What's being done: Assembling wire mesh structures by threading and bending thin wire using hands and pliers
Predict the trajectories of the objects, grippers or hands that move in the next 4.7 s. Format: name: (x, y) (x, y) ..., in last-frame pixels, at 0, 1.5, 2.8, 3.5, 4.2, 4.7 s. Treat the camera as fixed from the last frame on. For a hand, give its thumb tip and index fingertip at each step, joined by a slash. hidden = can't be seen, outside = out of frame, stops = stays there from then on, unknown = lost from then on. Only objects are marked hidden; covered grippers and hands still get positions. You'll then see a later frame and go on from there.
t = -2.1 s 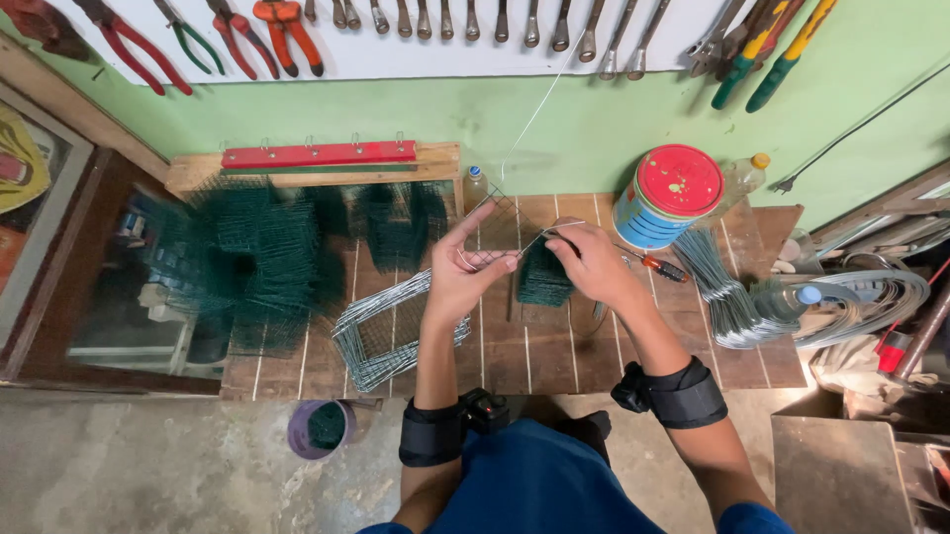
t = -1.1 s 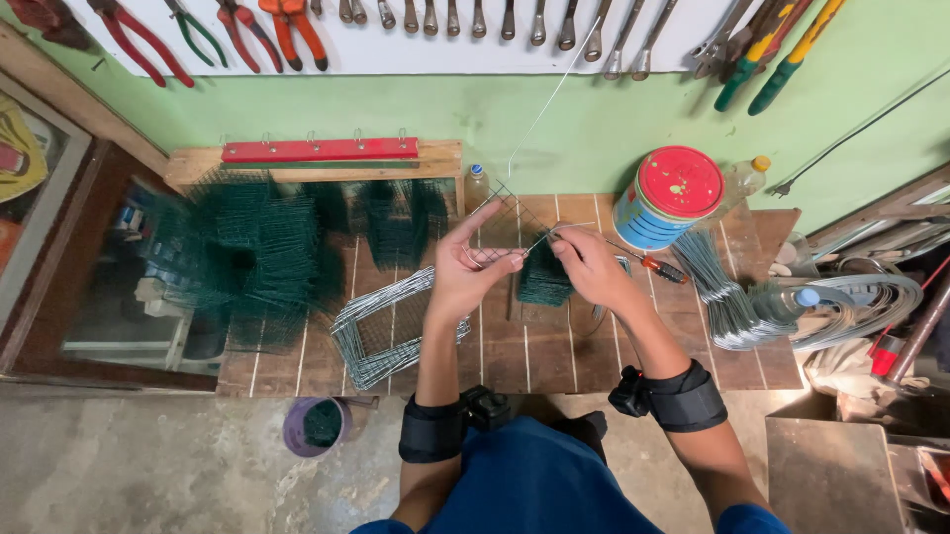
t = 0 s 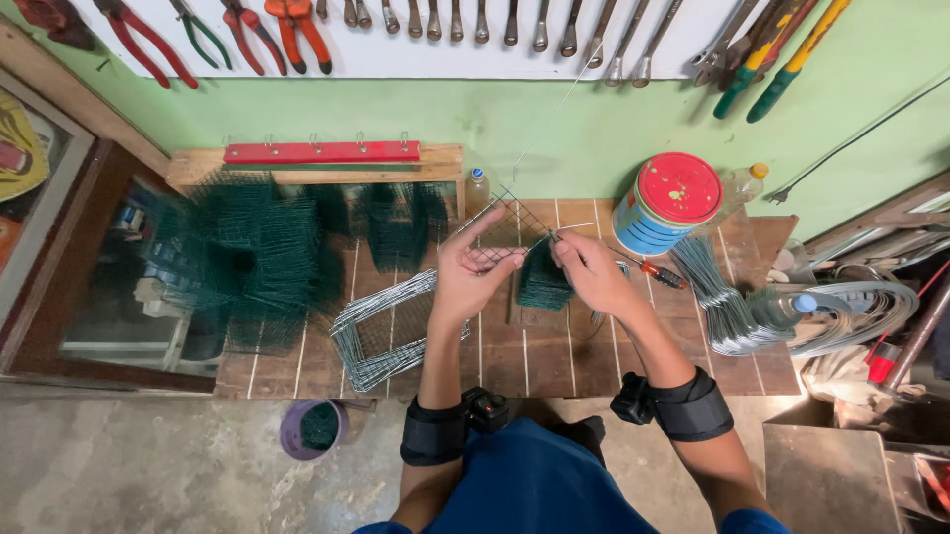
small square wire mesh panel: (502, 233) (514, 236) (511, 246) (508, 241) (511, 248) (524, 258)
long bent silver wire: (511, 190) (521, 194) (544, 208) (520, 198) (520, 206) (539, 221)
red-handled pliers: (564, 255) (571, 264) (566, 257) (566, 258) (588, 266) (599, 273)
left hand: (514, 258)/(500, 208) (524, 251)/(513, 210) (528, 255)/(530, 226) (526, 258)/(513, 216) (523, 273)/(510, 225) (529, 277)/(524, 247)
right hand: (559, 245)/(563, 261) (569, 243)/(554, 254) (573, 240)/(563, 267) (571, 243)/(572, 273) (570, 271)/(576, 261) (582, 274)/(586, 262)

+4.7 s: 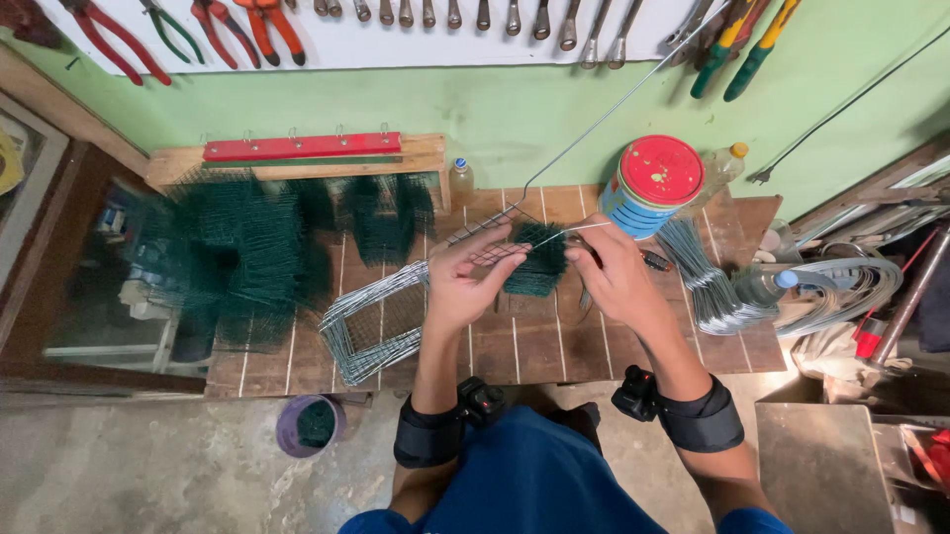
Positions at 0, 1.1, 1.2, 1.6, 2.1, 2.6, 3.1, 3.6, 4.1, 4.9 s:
small square wire mesh panel: (509, 239) (504, 245) (503, 241) (517, 236) (534, 235) (569, 232) (595, 223) (630, 233) (628, 238) (625, 238)
long bent silver wire: (522, 200) (514, 204) (513, 197) (526, 189) (542, 184) (586, 175) (590, 174) (640, 184) (605, 214) (607, 253)
red-handled pliers: (585, 251) (578, 255) (580, 255) (590, 254) (605, 252) (648, 239) (670, 242) (702, 246) (702, 235) (706, 238)
left hand: (515, 257)/(509, 228) (514, 265)/(503, 227) (516, 266)/(499, 218) (527, 263)/(511, 211) (541, 262)/(526, 211) (587, 257)/(571, 204) (611, 248)/(582, 197) (640, 253)/(615, 207) (616, 254)/(594, 215) (612, 246)/(597, 216)
right hand: (568, 251)/(572, 240) (563, 256)/(571, 254) (564, 257)/(571, 252) (570, 256)/(580, 250) (588, 253)/(592, 249) (625, 243)/(633, 230) (643, 241)/(647, 222) (679, 231)/(676, 236) (678, 218)/(670, 205) (680, 223)/(672, 220)

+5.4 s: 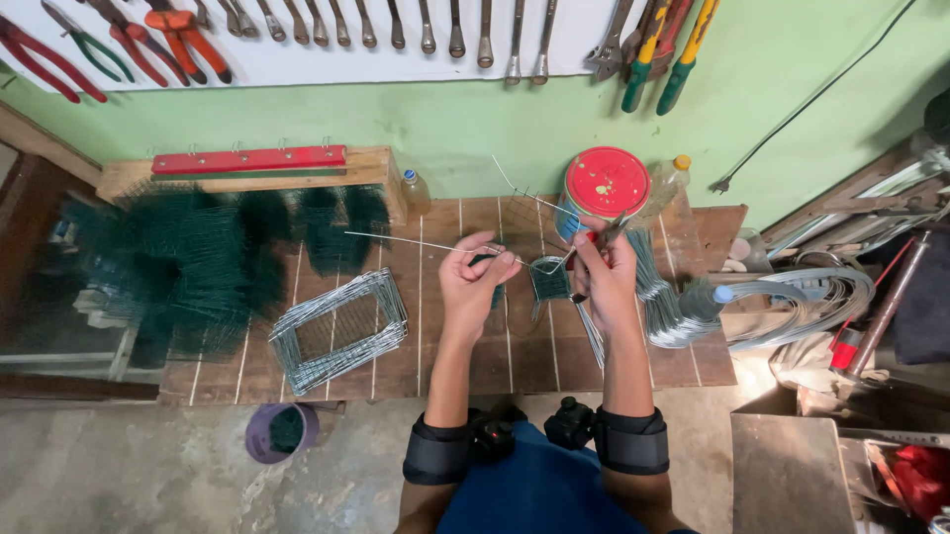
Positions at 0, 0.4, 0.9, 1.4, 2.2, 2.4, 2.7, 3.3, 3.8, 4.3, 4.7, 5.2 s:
red-handled pliers: (598, 245) (600, 259) (595, 252) (600, 252) (590, 254) (592, 254) (593, 254) (585, 273) (571, 277) (573, 272) (585, 275) (577, 264)
left hand: (505, 257)/(494, 235) (517, 267)/(510, 250) (515, 261)/(507, 243) (524, 259)/(516, 240) (537, 264)/(526, 240) (537, 264)/(526, 239) (538, 267)/(527, 242) (521, 259)/(509, 236) (521, 259)/(512, 238) (525, 261)/(518, 251) (528, 261)/(517, 236) (524, 259)/(514, 236)
right hand: (580, 238)/(581, 222) (589, 245)/(581, 223) (574, 243)/(576, 219) (571, 248)/(571, 225) (566, 250)/(575, 263) (565, 251)/(568, 257) (574, 245)/(565, 221) (552, 271)/(555, 254) (562, 283)/(548, 260) (555, 275)/(552, 260) (552, 265)/(562, 258) (550, 264)/(550, 264)

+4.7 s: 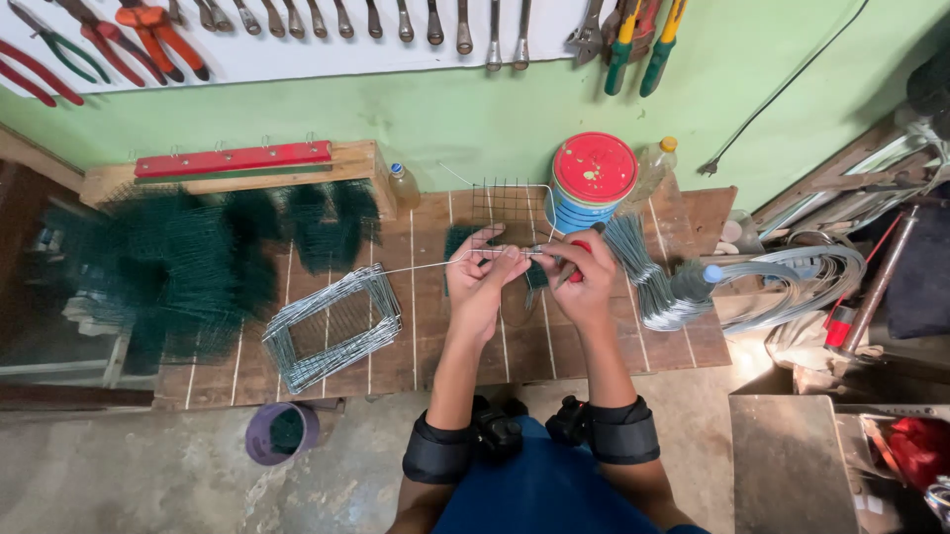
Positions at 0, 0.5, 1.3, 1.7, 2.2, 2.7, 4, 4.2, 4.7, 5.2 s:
small square wire mesh panel: (511, 217) (507, 213) (463, 214) (426, 210) (419, 204) (419, 203) (414, 213) (422, 227) (424, 241) (420, 231)
long bent silver wire: (534, 248) (527, 247) (481, 239) (454, 235) (449, 229) (451, 230) (447, 236) (451, 244) stops
red-handled pliers: (572, 263) (564, 252) (518, 244) (486, 248) (468, 246) (467, 247) (458, 279) (456, 287) (458, 296) (461, 294)
left hand: (515, 250)/(503, 226) (510, 248)/(500, 226) (469, 241)/(460, 223) (444, 239)/(432, 223) (438, 236)/(424, 216) (438, 238)/(423, 219) (436, 247)/(411, 221) (438, 253)/(418, 235) (441, 262)/(429, 251) (443, 261)/(422, 247)
right hand: (539, 253)/(548, 246) (537, 253)/(537, 253) (496, 241)/(499, 236) (485, 239)/(476, 240) (459, 238)/(460, 233) (459, 237)/(457, 233) (468, 251)/(454, 276) (466, 253)/(454, 282) (465, 259)/(453, 290) (470, 264)/(460, 295)

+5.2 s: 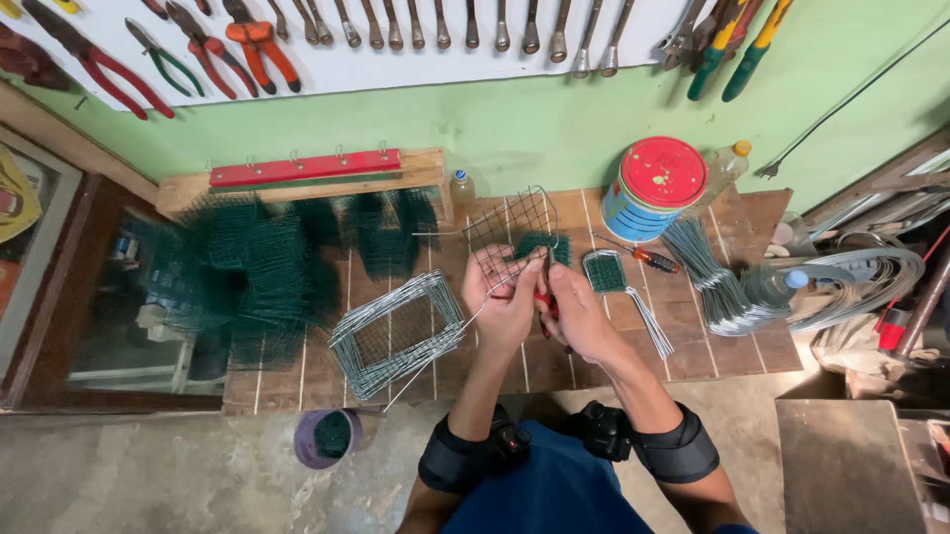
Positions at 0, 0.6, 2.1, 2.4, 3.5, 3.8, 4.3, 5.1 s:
small square wire mesh panel: (511, 234) (518, 244) (529, 228) (514, 231) (503, 215) (510, 212) (506, 216) (501, 214)
red-handled pliers: (548, 297) (548, 297) (601, 238) (576, 248) (568, 261) stops
left hand: (533, 264)/(511, 250) (534, 266)/(513, 255) (531, 256)/(494, 224) (513, 248)/(508, 219) (519, 262)/(510, 245) (522, 262)/(502, 220) (521, 263)/(515, 234) (520, 260)/(513, 233)
right hand: (560, 267)/(545, 297) (562, 270)/(545, 296) (571, 223)/(567, 227) (567, 259)/(545, 240) (537, 260)/(539, 253) (536, 263)/(539, 253) (545, 270)/(543, 256) (553, 265)/(538, 251)

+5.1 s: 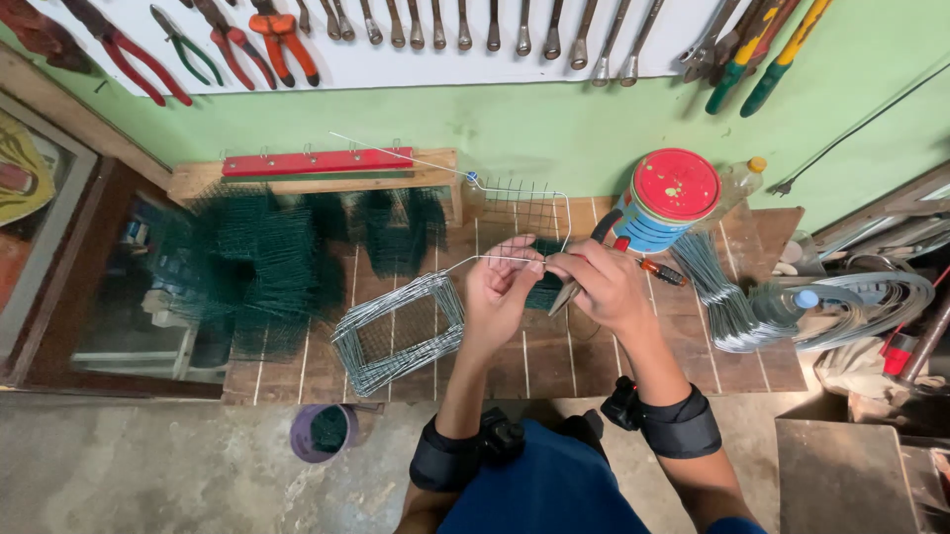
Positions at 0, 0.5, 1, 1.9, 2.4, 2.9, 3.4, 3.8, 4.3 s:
small square wire mesh panel: (521, 220) (519, 219) (515, 220) (519, 218) (531, 221) (541, 224) (525, 228) (507, 218) (511, 229)
red-handled pliers: (585, 264) (587, 262) (579, 258) (584, 261) (606, 261) (599, 268) (580, 262) (557, 274) (547, 280)
left hand: (537, 267)/(531, 239) (536, 266)/(531, 241) (533, 263)/(528, 242) (534, 263)/(529, 242) (545, 266)/(543, 252) (551, 267)/(551, 254) (542, 266)/(540, 254) (522, 254)/(520, 247) (529, 259)/(525, 254)
right hand: (570, 274)/(557, 258) (559, 268)/(560, 266) (563, 261)/(553, 252) (552, 264)/(555, 255) (554, 272)/(578, 252) (566, 268)/(578, 267) (557, 257)/(556, 266) (562, 261)/(544, 263) (547, 271)/(544, 288)

